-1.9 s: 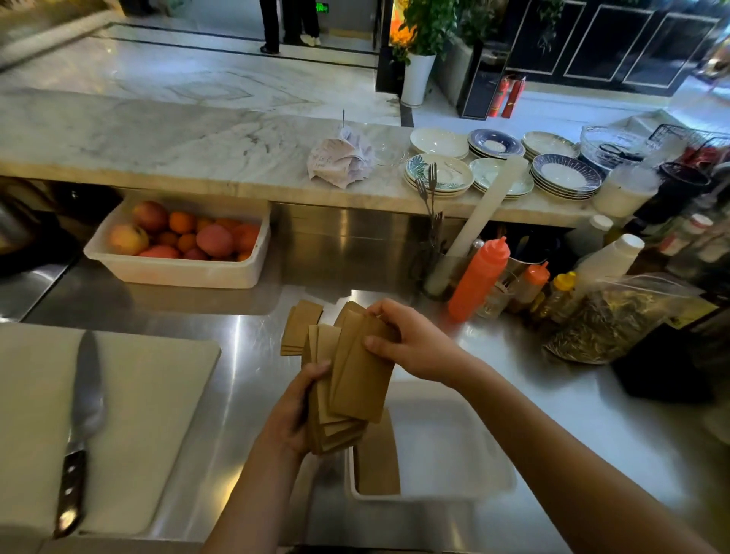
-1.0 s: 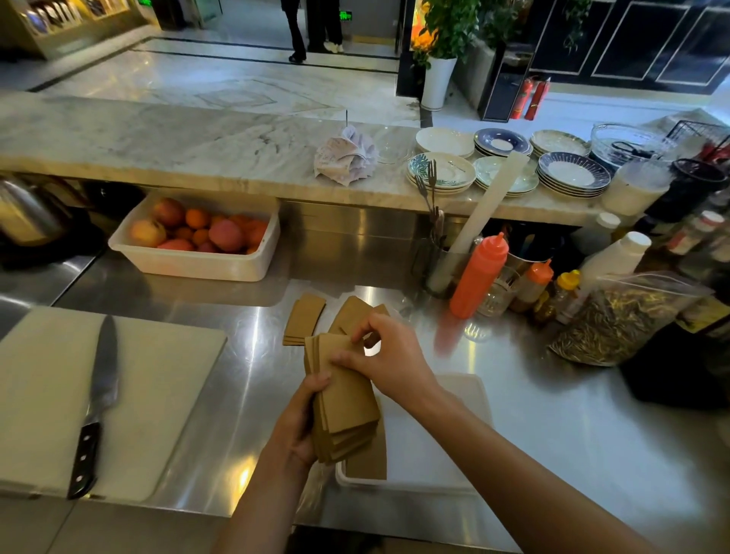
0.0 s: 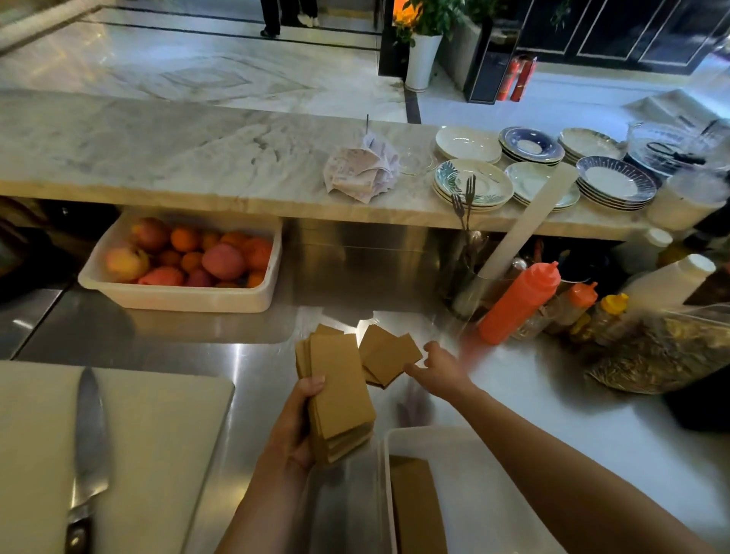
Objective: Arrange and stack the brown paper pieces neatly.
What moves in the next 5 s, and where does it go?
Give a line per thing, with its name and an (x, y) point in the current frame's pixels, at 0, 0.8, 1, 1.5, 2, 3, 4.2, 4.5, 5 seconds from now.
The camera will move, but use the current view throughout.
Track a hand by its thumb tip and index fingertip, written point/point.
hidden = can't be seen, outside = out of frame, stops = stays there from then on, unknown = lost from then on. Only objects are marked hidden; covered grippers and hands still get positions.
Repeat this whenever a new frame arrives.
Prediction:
large stack of brown paper pieces: (338, 395) (317, 369) (316, 368) (307, 372) (304, 370) (293, 411) (262, 402) (257, 387) (257, 376)
small bunch of brown paper pieces: (394, 358) (391, 356) (386, 353) (370, 360) (367, 359) (324, 380) hidden hidden hidden
small bunch of brown paper pieces: (373, 345) (373, 345) (373, 345) (373, 345) (373, 345) (373, 345) (373, 345) (371, 353) (372, 360)
left hand: (331, 394)/(341, 370) (309, 355)/(324, 356) (308, 355)/(325, 354) (297, 357)/(317, 356) (294, 360)/(315, 354) (285, 401)/(318, 369) (233, 398)/(286, 383) (225, 386)/(282, 375) (229, 368)/(275, 362)
right hand: (400, 362)/(419, 347) (382, 355)/(412, 331) (375, 351)/(397, 327) (364, 361)/(388, 334) (371, 346)/(383, 330) (319, 361)/(315, 316) (363, 363)/(385, 339) (377, 365)/(391, 335) (361, 361)/(393, 329)

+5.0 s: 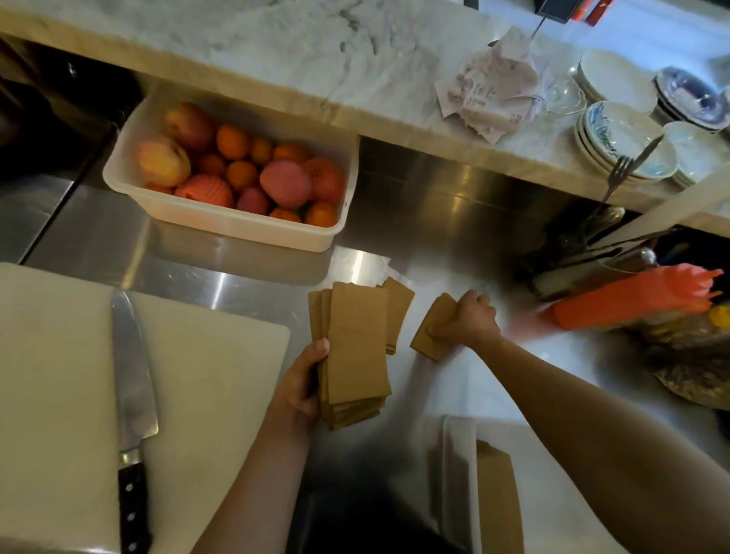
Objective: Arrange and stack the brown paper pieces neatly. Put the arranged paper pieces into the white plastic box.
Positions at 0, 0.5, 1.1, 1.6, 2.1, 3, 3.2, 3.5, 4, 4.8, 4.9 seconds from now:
large stack of brown paper pieces: (354, 353) (346, 360) (353, 377) (386, 382) (419, 337) (400, 310) (398, 315) (403, 325) (447, 325) (544, 335) (541, 341)
small bunch of brown paper pieces: (437, 327) (445, 319) (403, 411) hidden hidden hidden hidden hidden hidden hidden hidden
left hand: (337, 350)/(361, 330) (329, 356)/(361, 332) (351, 380)/(359, 337) (400, 357)/(378, 332) (440, 324)/(392, 308) (412, 298)/(387, 299) (412, 301)/(382, 299) (419, 320)/(389, 307) (473, 326)/(433, 295) (555, 372)/(535, 297) (554, 381)/(537, 299)
right hand: (429, 328)/(465, 297) (449, 301)/(455, 280) (386, 339)/(401, 311) (411, 350)/(406, 337) (444, 323)/(433, 325) (423, 305)/(407, 306) (422, 306)/(409, 308) (428, 316)/(413, 318) (461, 328)/(457, 312) (531, 363)/(541, 307) (530, 366)/(538, 312)

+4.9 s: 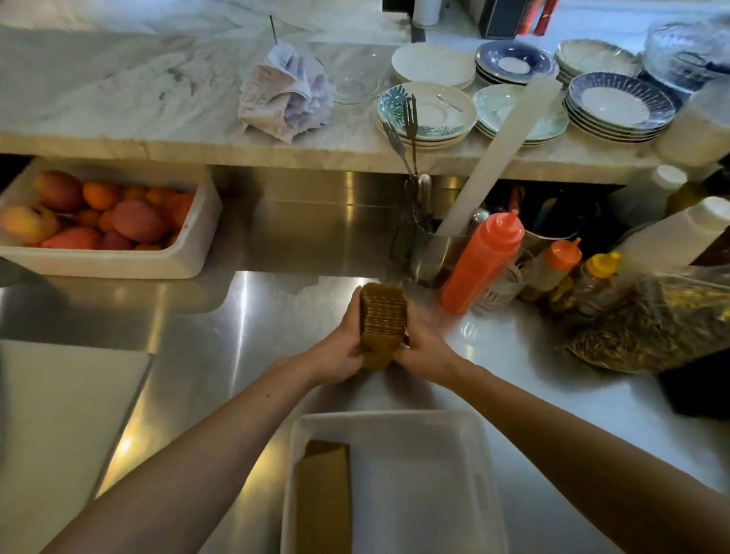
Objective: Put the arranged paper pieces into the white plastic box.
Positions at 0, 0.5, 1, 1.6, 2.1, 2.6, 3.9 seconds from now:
large stack of brown paper pieces: (383, 323) (381, 322) (382, 325) (381, 326) (392, 315) (426, 409) (466, 506)
left hand: (393, 362)/(367, 281) (393, 363)/(358, 290) (396, 363)/(360, 288) (387, 353)/(359, 294) (398, 358)/(378, 297) (431, 447)/(402, 371) (474, 509)/(447, 486)
right hand: (380, 353)/(387, 295) (370, 366)/(380, 301) (376, 370)/(385, 299) (373, 363)/(376, 309) (389, 364)/(388, 304) (431, 443)/(424, 389) (515, 492)/(489, 477)

